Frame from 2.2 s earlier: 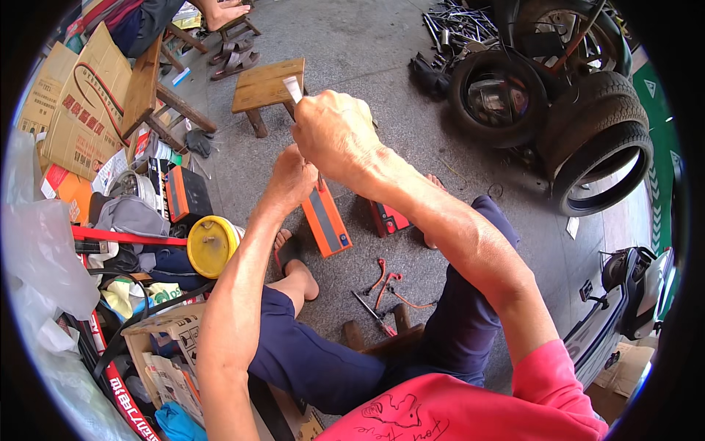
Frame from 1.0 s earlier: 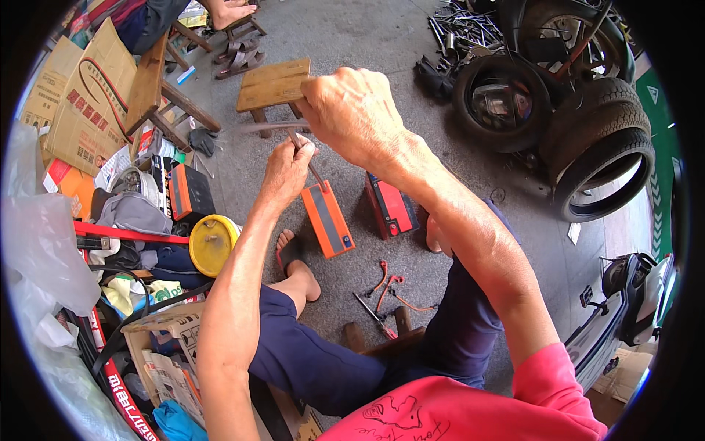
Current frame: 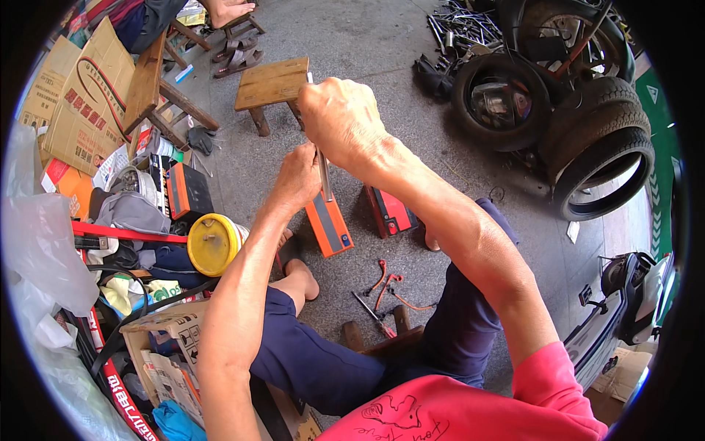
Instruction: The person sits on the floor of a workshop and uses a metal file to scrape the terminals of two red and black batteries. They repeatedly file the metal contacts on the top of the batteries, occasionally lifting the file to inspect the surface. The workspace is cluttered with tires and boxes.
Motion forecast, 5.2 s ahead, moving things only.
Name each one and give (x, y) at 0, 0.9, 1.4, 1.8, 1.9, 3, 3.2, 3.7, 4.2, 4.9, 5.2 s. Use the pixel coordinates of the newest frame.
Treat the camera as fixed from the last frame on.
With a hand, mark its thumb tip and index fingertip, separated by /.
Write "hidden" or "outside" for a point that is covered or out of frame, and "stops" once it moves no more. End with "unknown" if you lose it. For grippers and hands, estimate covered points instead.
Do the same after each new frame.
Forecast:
metal T-handle socket wrench: (317, 157) (307, 150) (364, 126) (376, 126) (379, 126) (374, 128) (374, 128) (373, 127) (370, 128) (372, 131) (366, 131)
left hand: (323, 152)/(321, 151) (317, 151)/(315, 149) (374, 127)/(362, 132) (382, 127)/(368, 131) (386, 129)/(372, 132) (385, 131)/(380, 124) (384, 134)/(378, 129) (385, 135)/(376, 135) (380, 138)/(372, 140) (382, 142)/(375, 141) (378, 135)/(370, 130)
right hand: (314, 119)/(316, 117) (311, 119)/(323, 118) (364, 101)/(371, 102) (378, 108)/(384, 106) (376, 104)/(382, 103) (387, 118)/(391, 121) (388, 119)/(392, 122) (384, 121)/(389, 125) (378, 121)/(384, 125) (381, 127)/(386, 130) (371, 115)/(377, 115)

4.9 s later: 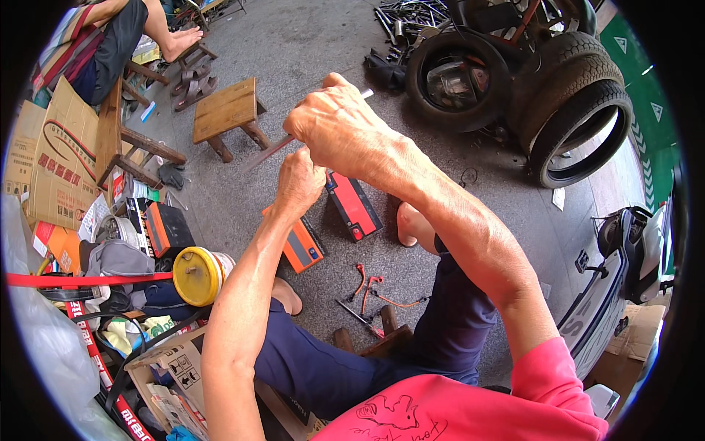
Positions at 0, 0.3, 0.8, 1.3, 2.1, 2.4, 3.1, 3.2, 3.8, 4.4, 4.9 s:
metal T-handle socket wrench: (307, 147) (300, 149) (308, 142) (307, 143) (309, 151) (319, 145) (321, 148) (318, 150) (315, 146) (307, 159) (282, 228)
left hand: (324, 154)/(319, 153) (319, 147)/(312, 144) (316, 143)/(313, 144) (318, 143)/(316, 135) (317, 148)/(316, 145) (334, 148)/(327, 150) (334, 145)/(329, 148) (332, 144)/(326, 145) (327, 143)/(322, 143) (324, 165)/(316, 172) (298, 233)/(291, 239)
right hand: (308, 143)/(313, 146) (293, 136)/(298, 134) (287, 96)/(305, 96) (314, 139)/(315, 135) (317, 139)/(307, 134) (325, 102)/(324, 98) (314, 105)/(322, 104) (307, 99)/(319, 97) (307, 128)/(306, 127) (307, 148)/(305, 140) (277, 230)/(269, 223)

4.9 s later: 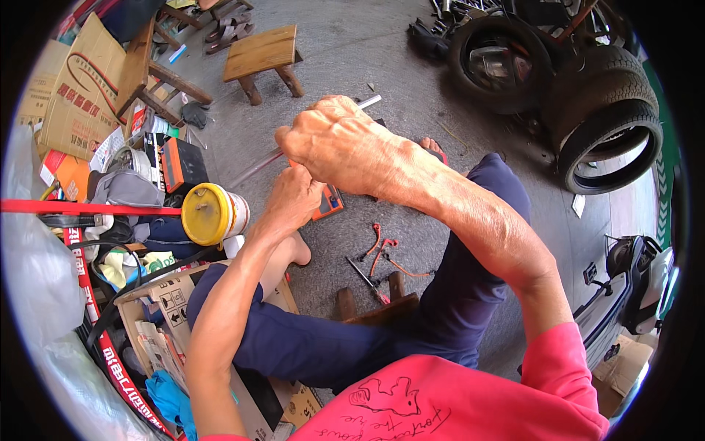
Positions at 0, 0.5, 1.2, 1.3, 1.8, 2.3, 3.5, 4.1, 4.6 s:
metal T-handle socket wrench: (308, 163) (308, 179) (308, 180) (298, 182) (317, 176) (313, 197) (303, 189) (309, 186) (299, 187)
left hand: (323, 173)/(314, 180) (322, 185)/(315, 179) (308, 179)/(302, 179) (308, 176)/(307, 179) (331, 165)/(330, 171) (312, 173)/(320, 180) (314, 173)/(318, 170) (313, 178)/(304, 172) (317, 184)/(316, 163)
right hand: (305, 159)/(298, 151) (304, 170)/(298, 162) (256, 233)/(246, 193) (253, 252)/(251, 221) (316, 206)/(314, 197) (383, 65)/(390, 52) (381, 105)/(405, 107) (393, 157)/(414, 165) (334, 208)/(337, 200)

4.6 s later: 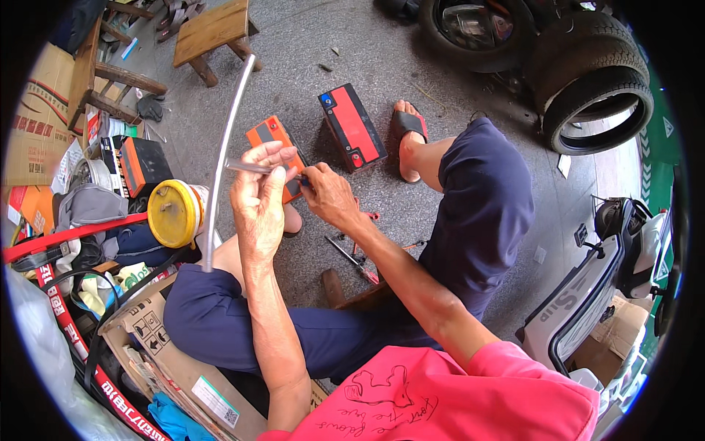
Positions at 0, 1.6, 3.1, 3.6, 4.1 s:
metal T-handle socket wrench: (262, 170) (257, 189) (223, 215) (202, 225) (178, 228)
small silver terminal bolt: hidden hidden (329, 194) (316, 177) (291, 165)
left hand: (280, 166)/(277, 142) (276, 153)/(274, 160) (152, 213)/(202, 193) (133, 232)/(184, 212) (158, 198)/(202, 198)
right hand: (306, 187)/(308, 177) (302, 184)/(303, 175) (333, 194)/(329, 189) (319, 176)/(321, 172) (296, 165)/(298, 151)

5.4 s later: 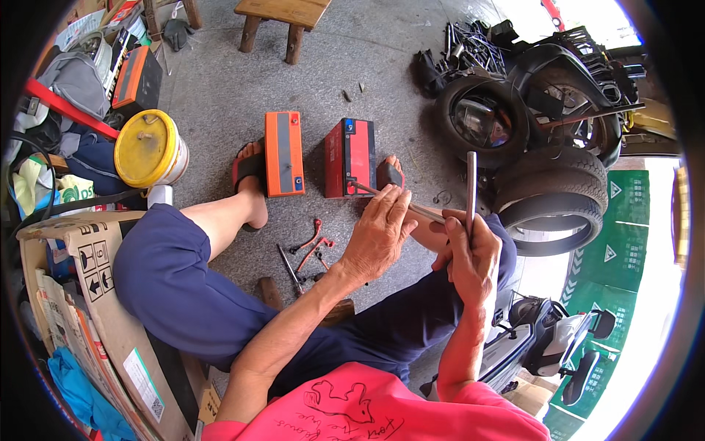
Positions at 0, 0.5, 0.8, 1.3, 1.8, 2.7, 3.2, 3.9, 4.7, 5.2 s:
metal T-handle socket wrench: (419, 211) (423, 197) (413, 175) (401, 165) (382, 172) (366, 170) (368, 168) (318, 166) (293, 156) (281, 130)
left hand: (414, 226)/(407, 192) (415, 223)/(410, 182) (416, 197)/(413, 151) (408, 169)/(402, 168) (395, 182)/(401, 176) (398, 170)/(388, 177) (377, 172)/(377, 156) (336, 130)/(322, 164) (305, 120)/(302, 150) (331, 78)/(305, 126)
right hand: (454, 219)/(446, 215) (458, 195)/(450, 198) (421, 163)/(441, 134) (425, 171)/(444, 90) (499, 155)/(501, 169) (501, 166)/(497, 182) (487, 163)/(489, 172) (369, 194)/(372, 188) (360, 181)/(357, 179) (358, 176)/(351, 175)

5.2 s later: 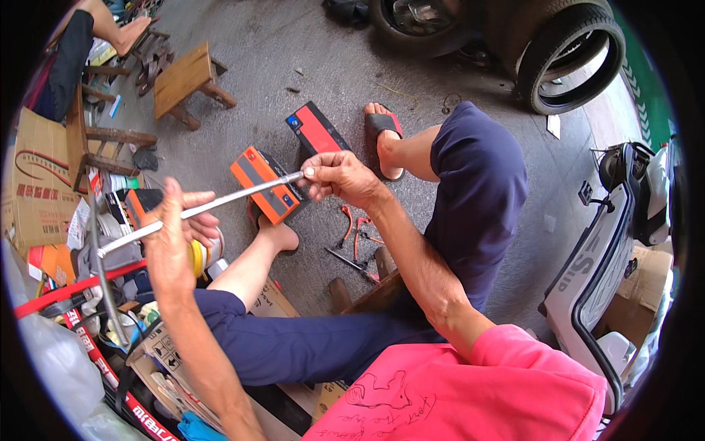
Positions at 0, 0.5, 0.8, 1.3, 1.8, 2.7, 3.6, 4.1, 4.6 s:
metal T-handle socket wrench: (198, 209) (143, 194) (117, 225) (120, 214) (125, 217) (218, 251) (294, 254) (291, 244) (305, 241)
small silver terminal bolt: (305, 174) (341, 149) (340, 147) (334, 156) (334, 156) (334, 156) (334, 156) hidden hidden
short thin wire piece: hidden hidden hidden hidden hidden (299, 204) (282, 180) hidden hidden
left hand: (165, 179)/(206, 195) (108, 203)/(134, 193) (105, 224)/(123, 210) (109, 214)/(126, 203) (110, 222)/(125, 209) (171, 218)/(215, 210) (272, 226)/(279, 225) (284, 226)/(289, 226) (301, 225)/(305, 227)
right hand: (308, 169)/(304, 173) (337, 151)/(343, 150) (338, 152)/(343, 147) (342, 207)/(350, 206) (381, 238)/(382, 229) (310, 210)/(308, 205) (279, 186)/(284, 179) (297, 189)/(298, 186) (309, 228)/(304, 227)

